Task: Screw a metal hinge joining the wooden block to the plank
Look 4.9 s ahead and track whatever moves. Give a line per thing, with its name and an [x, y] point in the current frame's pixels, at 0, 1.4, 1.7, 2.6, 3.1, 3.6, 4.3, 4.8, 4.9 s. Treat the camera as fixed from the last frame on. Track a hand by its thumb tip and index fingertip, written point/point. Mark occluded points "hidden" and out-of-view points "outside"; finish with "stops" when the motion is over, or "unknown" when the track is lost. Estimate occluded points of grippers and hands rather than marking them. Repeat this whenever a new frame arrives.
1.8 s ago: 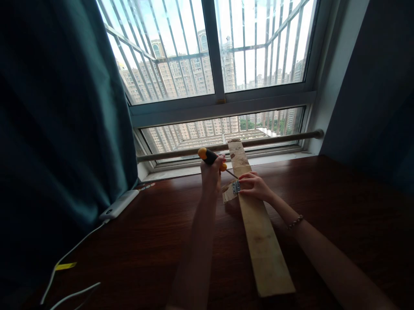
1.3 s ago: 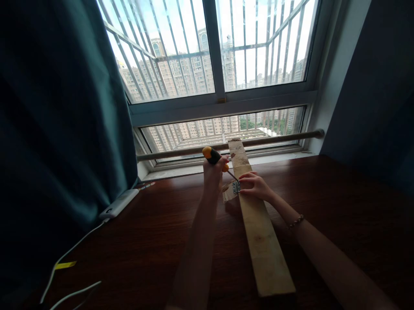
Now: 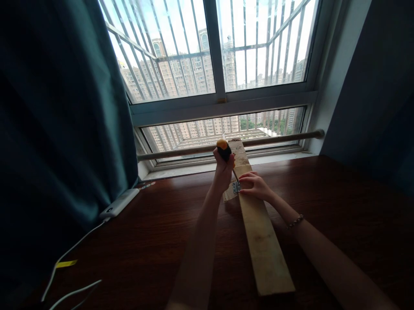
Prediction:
yellow and black screwdriver: [228, 158] [232, 155] [242, 157] [235, 155] [241, 158] [239, 159] [234, 158] stops
left hand: [235, 156]/[226, 151] [242, 156]/[233, 154] [255, 161]/[246, 158] [242, 161]/[241, 158] [252, 161]/[246, 163] [248, 166]/[244, 163] [246, 162]/[240, 165] [243, 163]/[241, 159] [243, 164]/[241, 160]

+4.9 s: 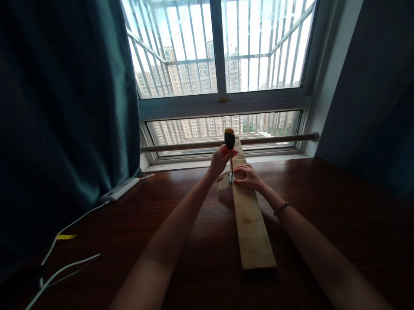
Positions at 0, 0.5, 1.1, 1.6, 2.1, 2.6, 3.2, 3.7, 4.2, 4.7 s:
yellow and black screwdriver: [230, 146] [229, 146] [203, 190] [203, 199] [202, 200] [205, 200] [203, 200] [205, 196] stops
small metal screw: hidden hidden hidden hidden [282, 206] [282, 206] [282, 206] [282, 198] [232, 175] [228, 177]
left hand: [235, 153]/[235, 150] [240, 142]/[233, 149] [209, 179]/[208, 182] [208, 193]/[206, 195] [208, 193]/[206, 194] [208, 195]/[203, 192] [210, 193]/[207, 194] [211, 188]/[213, 186] [206, 189]/[211, 184] [206, 188]/[211, 182]
right hand: [234, 181]/[233, 173] [234, 181]/[232, 174] [234, 181]/[232, 174] [236, 180]/[235, 171] [283, 192]/[281, 192] [285, 195]/[283, 196] [283, 202]/[282, 202] [282, 195]/[282, 196] [233, 175]/[234, 173] [230, 178]/[229, 177]

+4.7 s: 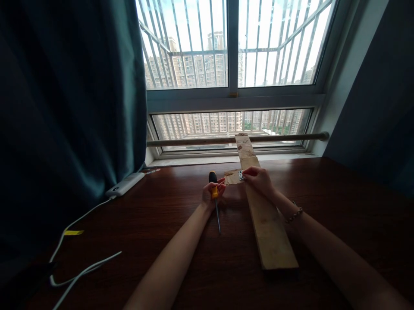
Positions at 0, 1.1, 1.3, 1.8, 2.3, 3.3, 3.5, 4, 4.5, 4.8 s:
yellow and black screwdriver: [215, 192] [215, 191] [215, 190] [215, 190] [216, 191] [215, 191] [206, 185] [191, 138] [225, 148] [223, 148]
small metal screw: [296, 205] [296, 205] [296, 205] [280, 191] [247, 177] hidden hidden hidden hidden hidden
left hand: [218, 185]/[223, 178] [219, 184]/[222, 177] [219, 184]/[222, 176] [219, 184]/[222, 177] [219, 184]/[223, 177] [218, 184]/[221, 177] [207, 174]/[209, 173] [189, 120]/[190, 132] [234, 143]/[226, 143] [232, 144]/[225, 145]
right hand: [244, 175]/[243, 174] [254, 170]/[253, 166] [277, 190]/[281, 189] [279, 188]/[280, 187] [249, 175]/[247, 176] [241, 184]/[239, 168] stops

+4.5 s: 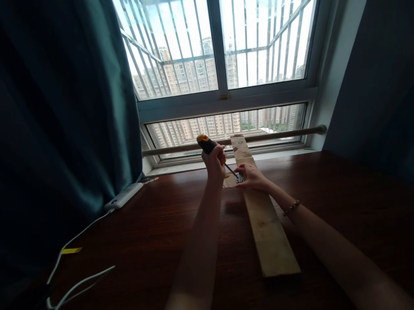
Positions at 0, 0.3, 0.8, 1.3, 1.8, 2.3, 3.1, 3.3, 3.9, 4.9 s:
yellow and black screwdriver: [215, 152] [213, 153] [215, 153] [223, 151] [227, 148] [228, 151] [230, 150] [230, 150] [218, 143] [191, 151]
left hand: [224, 146]/[216, 147] [222, 147]/[215, 149] [224, 148]/[216, 148] [232, 146]/[223, 151] [236, 150]/[225, 140] [240, 145]/[228, 145] [243, 150]/[229, 145] [242, 153]/[231, 147] [221, 137]/[216, 132] [193, 143]/[185, 141]
right hand: [237, 187]/[237, 171] [237, 187]/[237, 170] [237, 187]/[237, 171] [237, 187]/[237, 171] [237, 187]/[237, 170] [237, 187]/[237, 171] [237, 187]/[236, 171] [237, 187]/[237, 171] [237, 187]/[237, 170] [245, 183]/[245, 163]

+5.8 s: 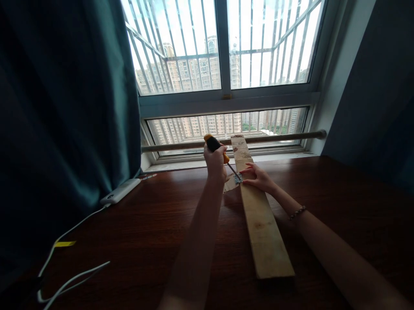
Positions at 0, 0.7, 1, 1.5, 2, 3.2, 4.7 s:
yellow and black screwdriver: [219, 152] [222, 150] [223, 150] [229, 150] [231, 149] [228, 142] [232, 146]
left hand: [226, 146]/[219, 143] [229, 147]/[222, 143] [232, 148]/[224, 143] [242, 144]/[233, 144] [240, 149]/[231, 143] [237, 140]/[227, 131] [239, 145]/[229, 138]

